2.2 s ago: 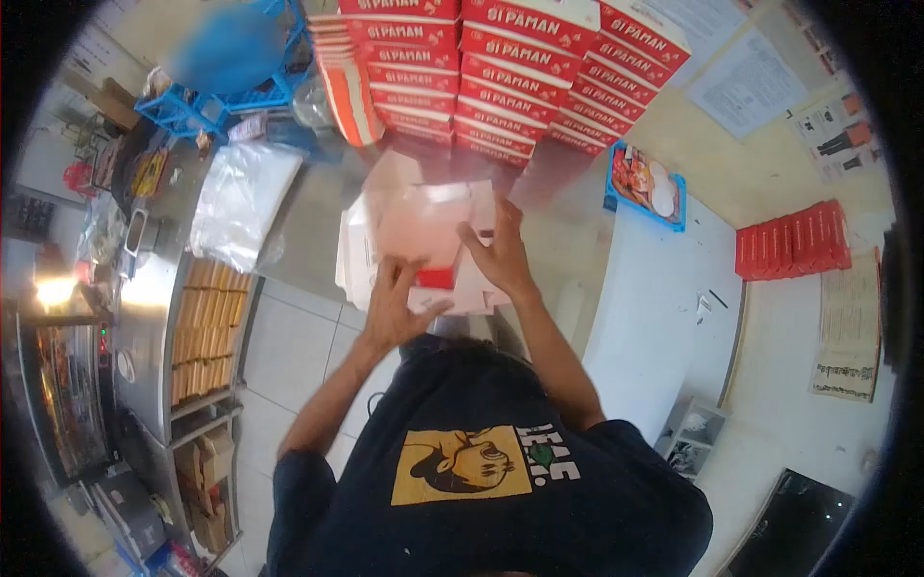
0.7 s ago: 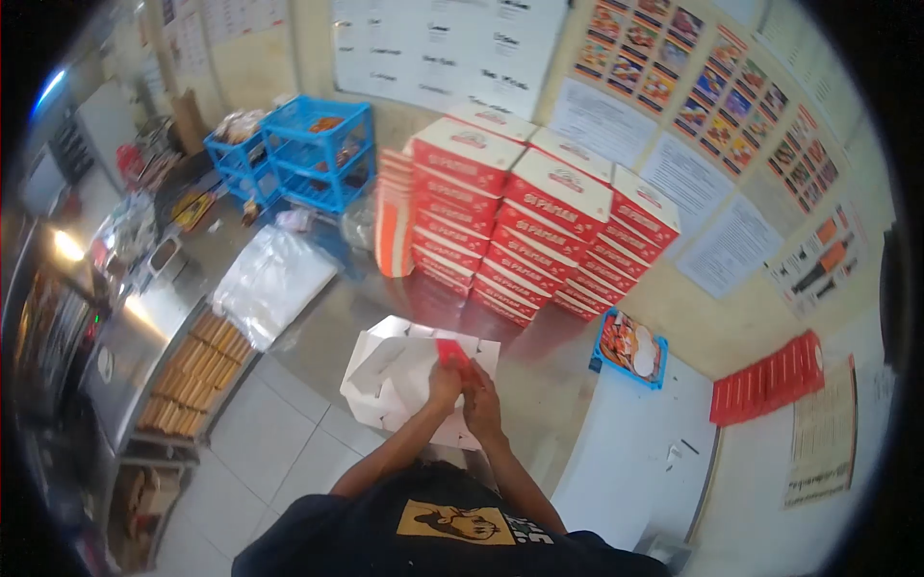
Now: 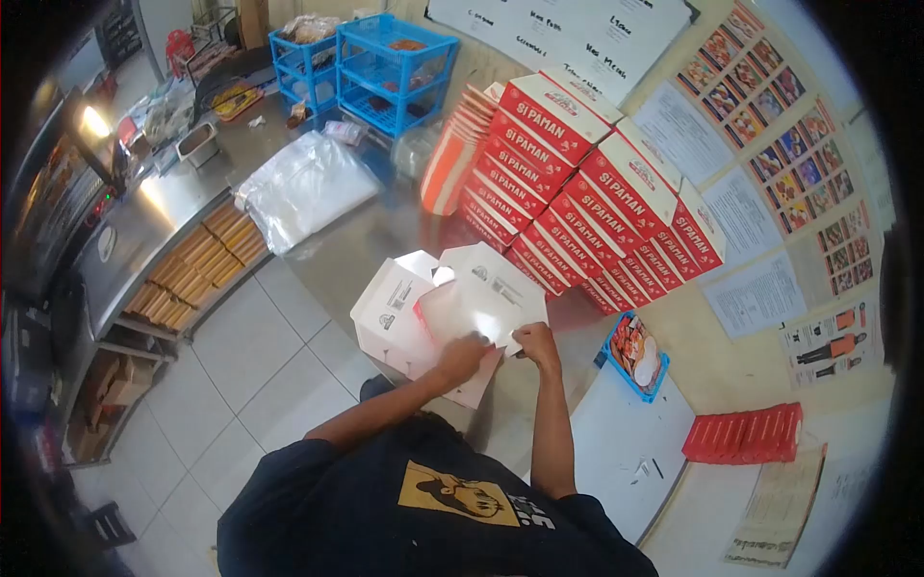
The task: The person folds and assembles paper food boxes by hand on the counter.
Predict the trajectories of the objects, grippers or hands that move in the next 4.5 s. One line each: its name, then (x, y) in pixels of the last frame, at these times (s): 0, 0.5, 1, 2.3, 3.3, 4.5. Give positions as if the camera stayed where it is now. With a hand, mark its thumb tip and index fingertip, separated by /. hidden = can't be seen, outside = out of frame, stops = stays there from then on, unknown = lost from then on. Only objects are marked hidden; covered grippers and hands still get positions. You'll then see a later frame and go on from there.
red and white paper food box: (476, 306) (447, 338) (456, 329) (459, 311) stops
left hand: (481, 354)/(487, 349) (479, 346)/(476, 352) (461, 348)/(456, 349) (445, 295)/(450, 288) (437, 303)/(425, 277) (428, 290)/(420, 274)
right hand: (515, 333)/(514, 339) (483, 354)/(479, 361) (491, 351)/(485, 355) (479, 312)/(490, 312) (478, 340)/(485, 334) (470, 334)/(482, 328)

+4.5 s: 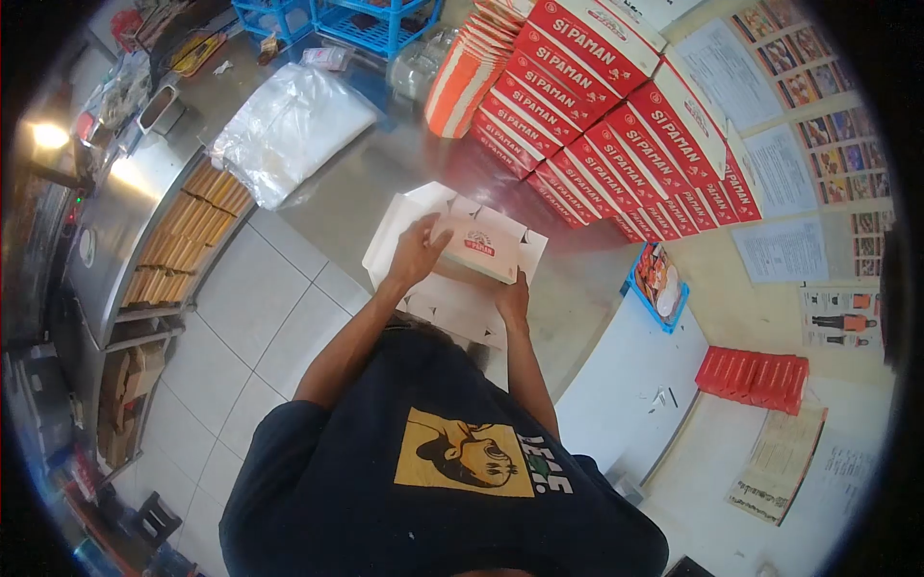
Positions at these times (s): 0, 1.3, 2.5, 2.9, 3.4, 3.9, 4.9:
red and white paper food box: (479, 247) (512, 239) (531, 272) (510, 215) (544, 241) (643, 0) (632, 0)
red and white paper food box: (445, 291) (445, 291) (445, 291) (445, 291) (445, 291) (445, 291) (457, 256)
left hand: (451, 233)/(439, 214) (465, 226)/(448, 210) (519, 308)/(554, 240) (521, 219)/(480, 164) (488, 278)/(541, 179) (453, 329)/(473, 296) (465, 260)/(463, 263)
right hand: (496, 272)/(508, 263) (550, 268)/(559, 246) (547, 262)/(579, 235) (513, 259)/(564, 227) (581, 245)/(609, 174) (693, 8)/(675, 19) (532, 263)/(541, 220)

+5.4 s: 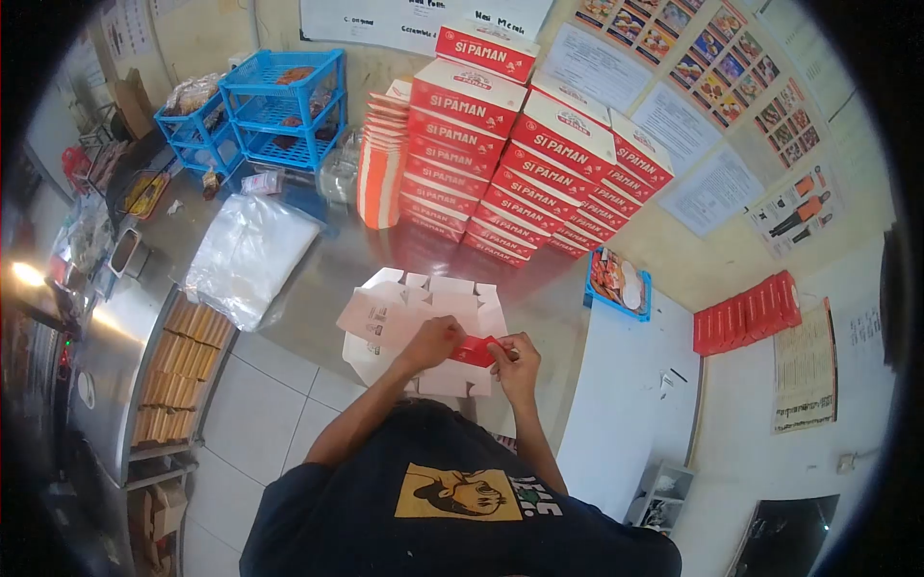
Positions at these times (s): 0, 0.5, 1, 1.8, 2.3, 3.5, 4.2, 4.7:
red and white paper food box: (426, 329) (420, 341) (476, 320) (438, 305) (437, 304) (466, 298) (432, 293) (441, 296)
left hand: (460, 336)/(458, 336) (427, 338)/(423, 326) (436, 338)/(448, 326) (434, 293)/(430, 282) (451, 301)/(459, 306) (447, 314)/(446, 326) (420, 296)/(427, 291) (415, 301)/(410, 292)
right hand: (491, 345)/(496, 347) (465, 355)/(465, 354) (461, 349)/(474, 349) (456, 342)/(444, 326) (462, 321)/(469, 299) (480, 292)/(489, 287) (458, 310)/(468, 301) (476, 322)/(478, 318)

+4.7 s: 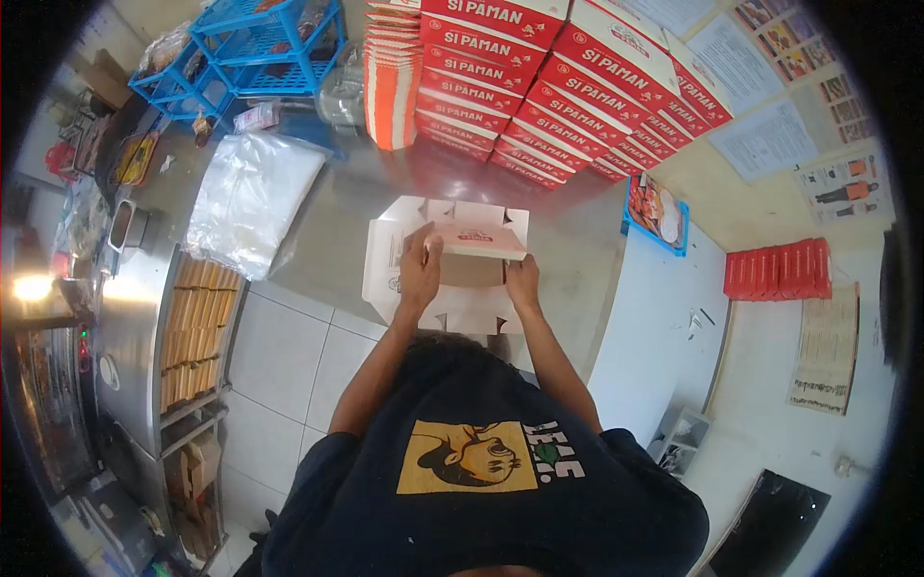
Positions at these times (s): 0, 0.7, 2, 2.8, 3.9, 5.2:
red and white paper food box: (475, 248) (474, 224) (490, 217) (486, 272) (496, 250) (678, 222)
left hand: (440, 238)/(433, 225) (433, 230)/(411, 202) (453, 258)/(410, 207) (505, 289)/(504, 218) (435, 208)/(425, 175) (538, 235)/(545, 231)
right hand: (507, 254)/(510, 248) (509, 250)/(516, 224) (557, 230)/(554, 206) (524, 269)/(525, 219) (548, 256)/(563, 220) (708, 272)/(684, 136)

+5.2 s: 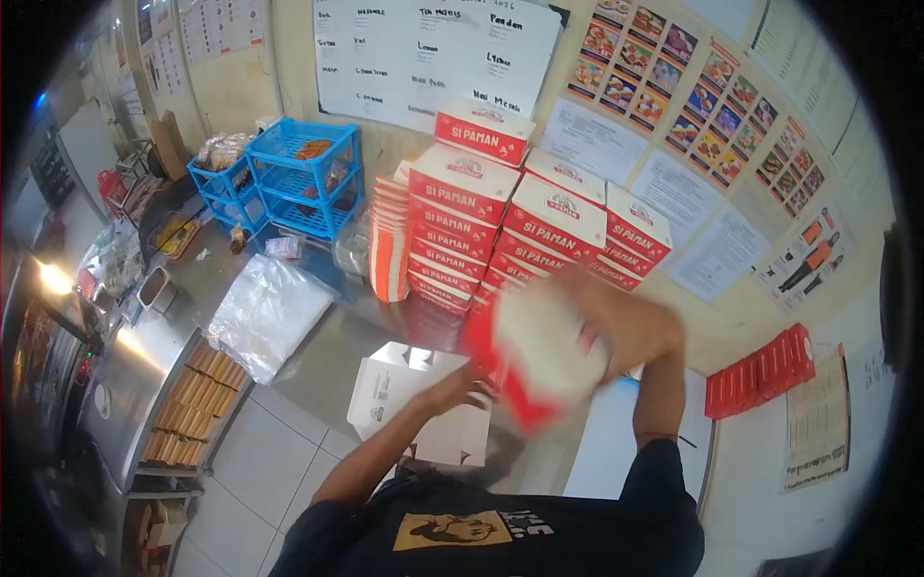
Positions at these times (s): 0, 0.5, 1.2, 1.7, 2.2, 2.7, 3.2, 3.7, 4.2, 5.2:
red and white paper food box: (537, 351) (573, 163) (574, 171) stops
red and white paper food box: (420, 407) (420, 407) (439, 410) (448, 431) (459, 431) (480, 435) (472, 421) (455, 411) (447, 410) (461, 414)
left hand: (485, 377)/(494, 375) (438, 459)/(441, 440) (433, 410)/(442, 410) (470, 426)/(468, 430) (431, 441)/(426, 433) (461, 446)/(470, 430) (455, 465)/(441, 442) (445, 379)/(448, 375) (455, 387)/(467, 387) (484, 405)/(486, 414)
right hand: (577, 385)/(536, 290) (567, 179)/(581, 141) (491, 432)/(489, 421) (483, 426)/(487, 423) (486, 433)/(498, 429) (484, 449)/(481, 449) (489, 402)/(496, 390) (481, 417)/(479, 397) (475, 415)/(476, 393) (490, 385)/(492, 395)

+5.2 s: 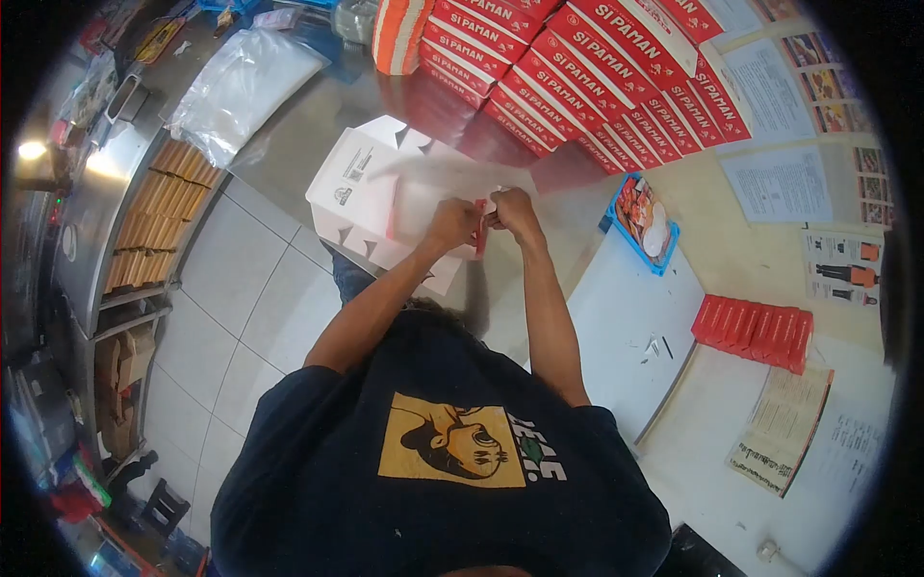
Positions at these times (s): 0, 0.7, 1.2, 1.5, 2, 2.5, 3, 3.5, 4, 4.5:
red and white paper food box: (450, 211) (436, 204) (432, 224) (431, 201) (437, 195) (434, 194) (442, 181) (455, 206) (470, 221) (497, 231)
left hand: (480, 212)/(479, 224) (405, 164)/(397, 166) (423, 195)/(420, 189) (411, 183)/(414, 167) (405, 204)/(389, 176) (403, 217)/(385, 183) (403, 175)/(380, 134) (454, 243)/(438, 141) (485, 258)/(506, 169) (502, 214)/(485, 138)
right hand: (493, 191)/(491, 203) (450, 190)/(454, 159) (446, 210)/(462, 198) (488, 198)/(497, 196) (472, 208)/(477, 194) (462, 212)/(472, 189) (479, 212)/(487, 185) (510, 210)/(516, 174) (520, 218)/(523, 177) (530, 212)/(558, 171)

